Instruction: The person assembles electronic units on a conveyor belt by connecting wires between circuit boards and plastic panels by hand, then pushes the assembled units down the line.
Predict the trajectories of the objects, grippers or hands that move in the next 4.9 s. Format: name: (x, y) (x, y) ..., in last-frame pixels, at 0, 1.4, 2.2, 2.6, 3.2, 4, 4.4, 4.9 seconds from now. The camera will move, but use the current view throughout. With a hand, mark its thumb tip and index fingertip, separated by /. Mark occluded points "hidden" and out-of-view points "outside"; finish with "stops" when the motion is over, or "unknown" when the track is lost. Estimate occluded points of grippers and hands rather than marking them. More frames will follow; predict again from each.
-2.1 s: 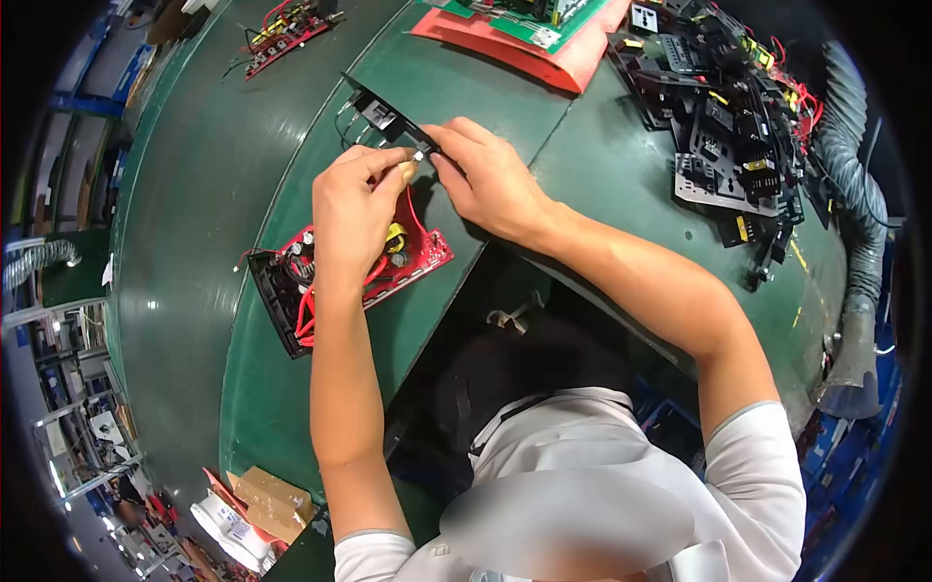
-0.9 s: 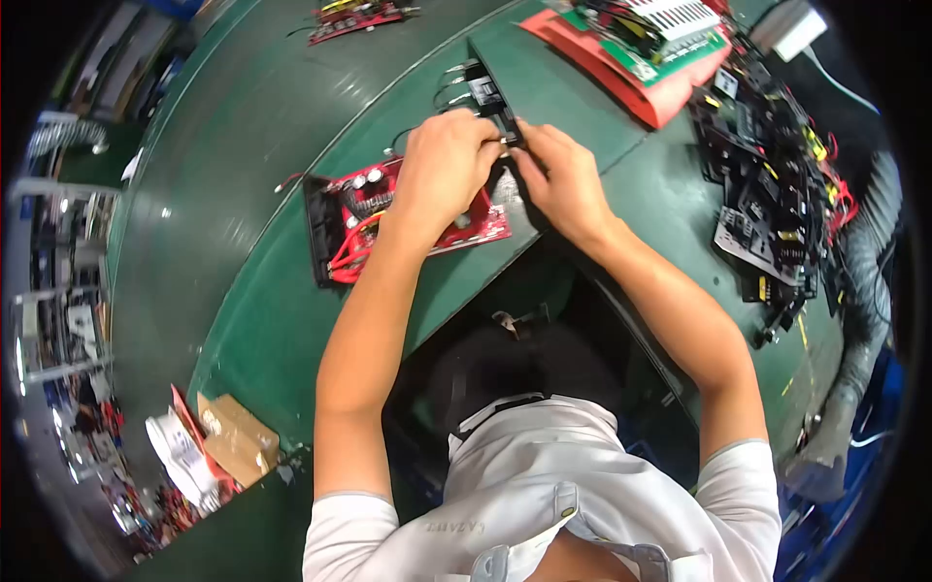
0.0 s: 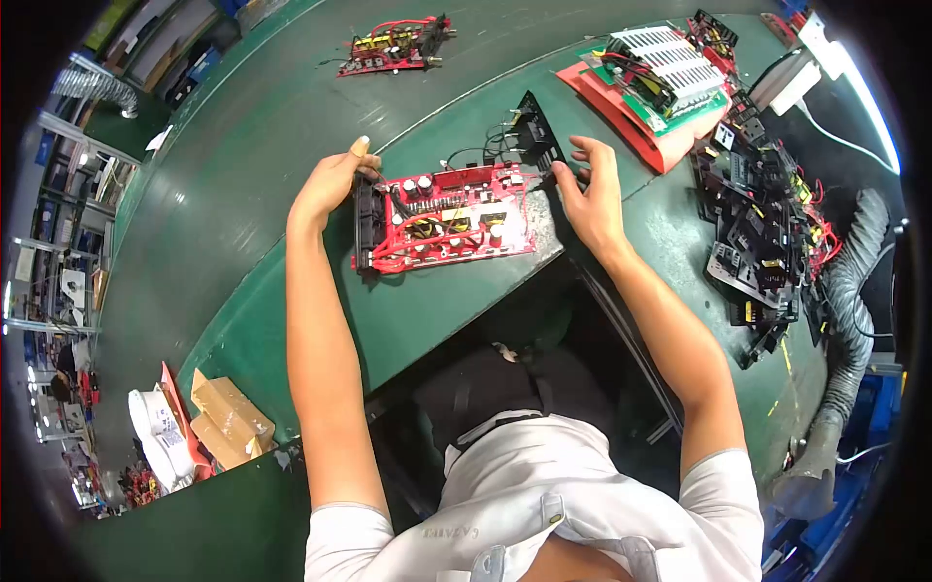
red circuit board with black end plate: (393, 48) (339, 72) (302, 124) (258, 263) (269, 306) stops
left hand: (370, 145)/(376, 163) (375, 90)/(346, 80) (295, 151)/(284, 141) (271, 324)/(247, 310) (363, 178)/(339, 157) (392, 113)/(391, 89) (387, 110)/(362, 63) (441, 188)/(449, 180)
right hand: (557, 167)/(572, 139) (570, 166)/(572, 150) (575, 163)/(574, 151) (560, 164)/(562, 150) (557, 166)/(564, 146) (575, 159)/(583, 137) (490, 205)/(436, 186) (452, 161)/(463, 161)

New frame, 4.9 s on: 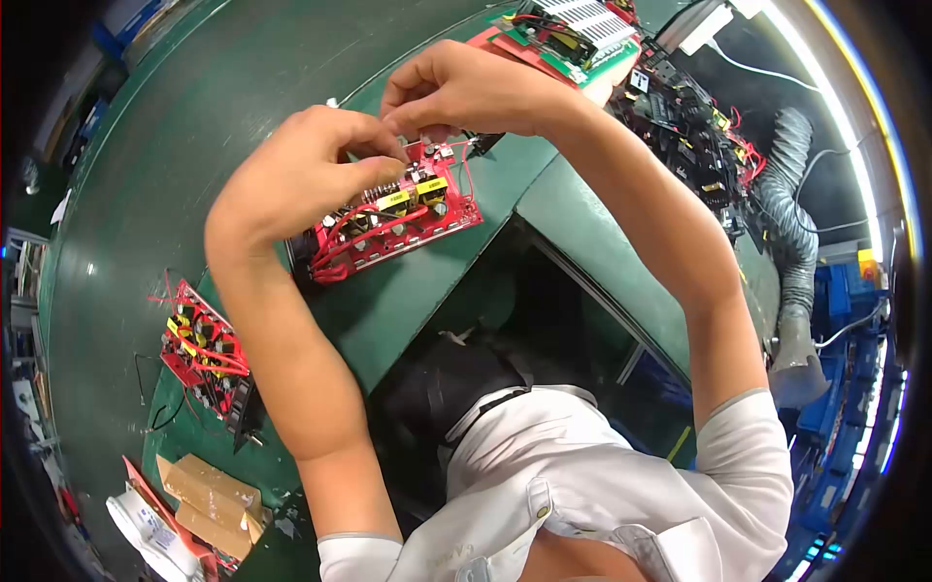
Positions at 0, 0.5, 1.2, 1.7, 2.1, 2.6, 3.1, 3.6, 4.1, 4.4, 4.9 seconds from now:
left hand: (388, 164)/(391, 157) (325, 185)/(301, 131) (332, 171)/(339, 149) (298, 165)/(306, 151) (306, 169)/(313, 150) (357, 171)/(360, 158) (354, 167)/(353, 155) (292, 155)/(294, 129) (266, 156)/(270, 133) (334, 180)/(355, 161) (246, 165)/(257, 131)
right hand: (391, 135)/(400, 135) (321, 121)/(322, 131) (419, 157)/(416, 156) (445, 207)/(422, 193) (428, 190)/(390, 178) (401, 183)/(392, 174) (409, 155)/(402, 150) (423, 125)/(418, 121) (424, 135)/(418, 129) stops

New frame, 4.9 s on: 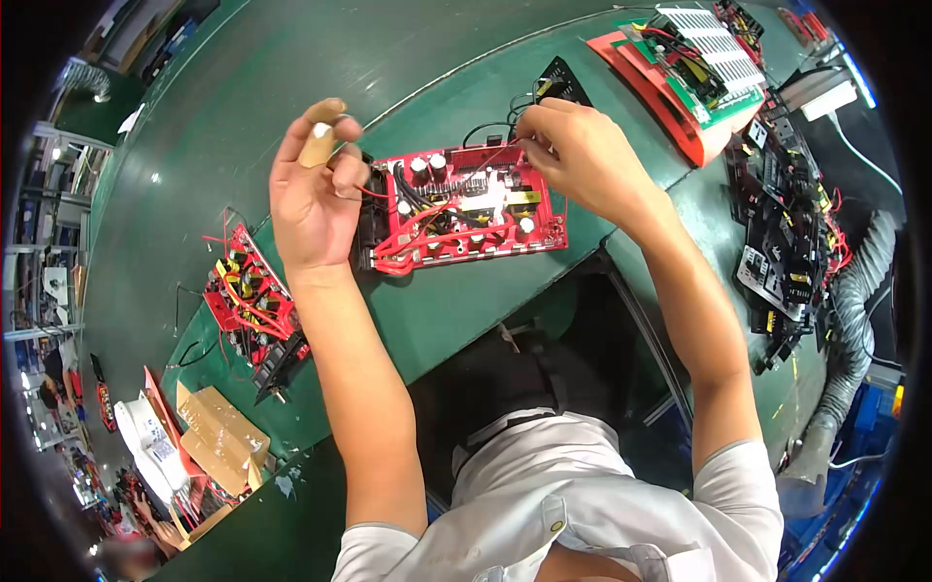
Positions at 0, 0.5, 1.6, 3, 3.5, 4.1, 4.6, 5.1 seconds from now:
left hand: (318, 141)/(336, 102) (272, 150)/(240, 110) (498, 212)/(522, 179) (489, 168)/(481, 142) (489, 165)/(479, 136) (496, 171)/(485, 130) (451, 164)/(459, 134) (473, 188)/(487, 171)
right hand: (529, 144)/(529, 134) (534, 148)/(535, 140) (534, 145)/(532, 141) (508, 163)/(508, 165) (506, 162)/(501, 161) (508, 153)/(511, 157) (516, 147)/(520, 152) (520, 165)/(517, 154)

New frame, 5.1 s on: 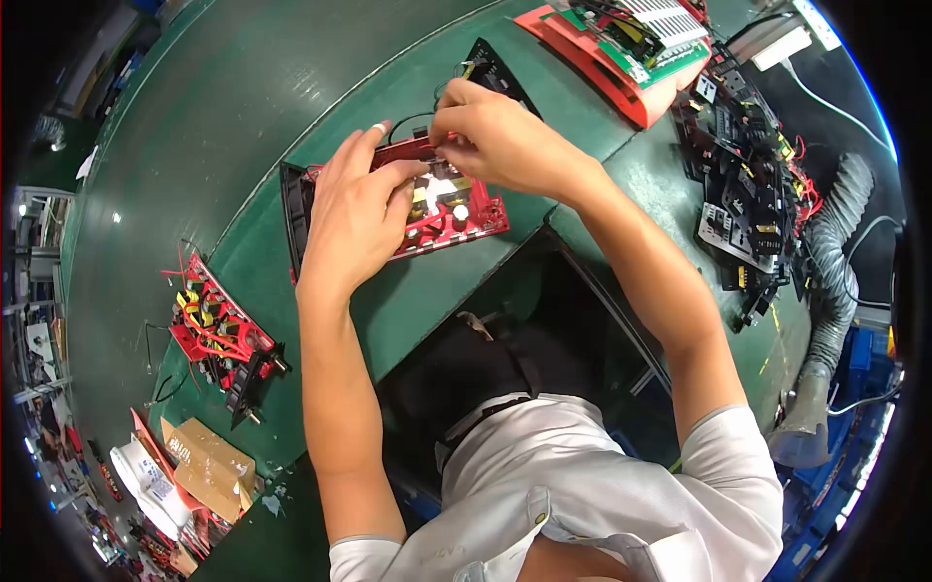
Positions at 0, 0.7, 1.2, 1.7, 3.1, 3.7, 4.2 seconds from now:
right hand: (444, 153)/(440, 142) (445, 162)/(434, 151) (443, 164)/(432, 154) (445, 164)/(435, 155) (418, 170)/(404, 141) (408, 125)/(405, 130) (418, 133)/(420, 128)

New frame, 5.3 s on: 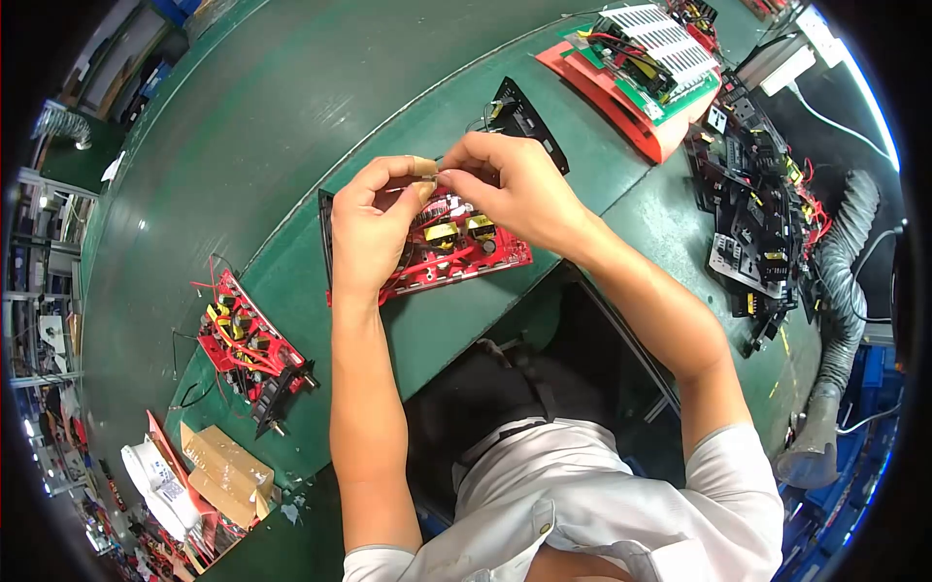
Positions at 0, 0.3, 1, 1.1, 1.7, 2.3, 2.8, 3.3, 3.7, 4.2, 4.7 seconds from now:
red circuit board with black end plate: (433, 242) (433, 242) (433, 242) (433, 242) (433, 242) (425, 225) (425, 227) (425, 228) (456, 224) (435, 250) (345, 96)
black plastic socket panel: (529, 122) (529, 122) (529, 122) (529, 122) (529, 122) (529, 122) (529, 122) (529, 122) (529, 122) (529, 122) (414, 31)
left hand: (424, 183)/(426, 165) (421, 179)/(419, 161) (389, 172)/(387, 147) (409, 208)/(415, 180) (469, 266)/(443, 208) (465, 266)/(441, 206) (465, 266)/(441, 206) (467, 267)/(448, 215) (478, 268)/(456, 217) (361, 252)/(318, 190) (277, 123)/(256, 106)
right hand: (449, 174)/(451, 175) (452, 176)/(444, 154) (462, 167)/(464, 161) (467, 171)/(470, 164) (474, 198)/(470, 185) (472, 203)/(465, 189) (473, 203)/(465, 190) (471, 207)/(465, 194) (480, 203)/(472, 193) (568, 201)/(563, 173) (593, 179)/(591, 159)

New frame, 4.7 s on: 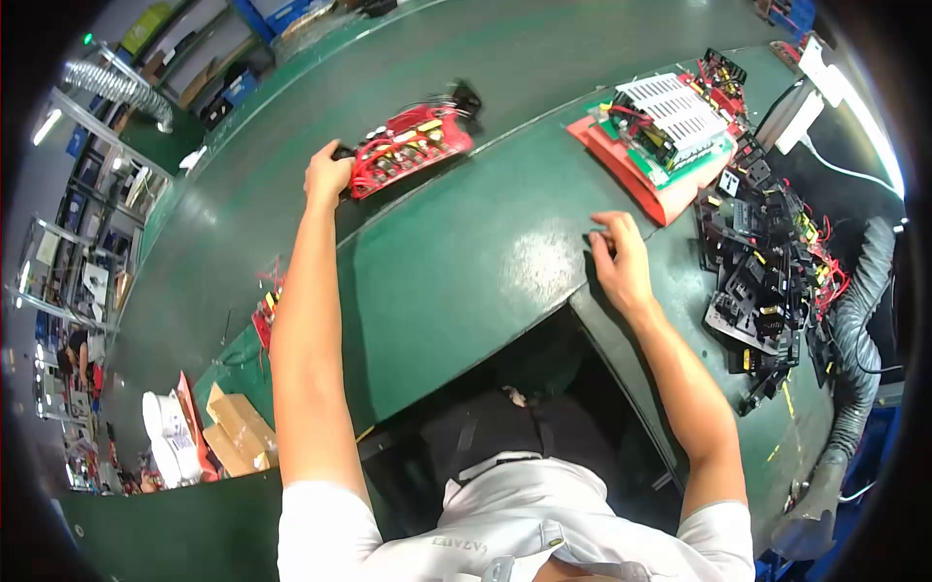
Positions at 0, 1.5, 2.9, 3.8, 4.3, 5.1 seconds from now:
red circuit board with black end plate: (406, 150) (271, 245) stops
black plastic socket panel: (466, 100) (305, 190) stops
red circuit board with black end plate: (268, 314) (311, 264) (445, 275) stops
black plastic socket panel: hidden hidden hidden (778, 208) (739, 226) (561, 180)
left hand: (351, 161)/(335, 143) (291, 322)/(250, 282) (366, 269)/(367, 226) (349, 250)/(354, 228) (375, 247)/(367, 217) (508, 165)/(505, 135)
right hand: (595, 236)/(594, 219) (580, 264)/(584, 233) (785, 273)/(796, 272) (774, 216)/(789, 219) (736, 268)/(760, 215) (567, 174)/(551, 165)

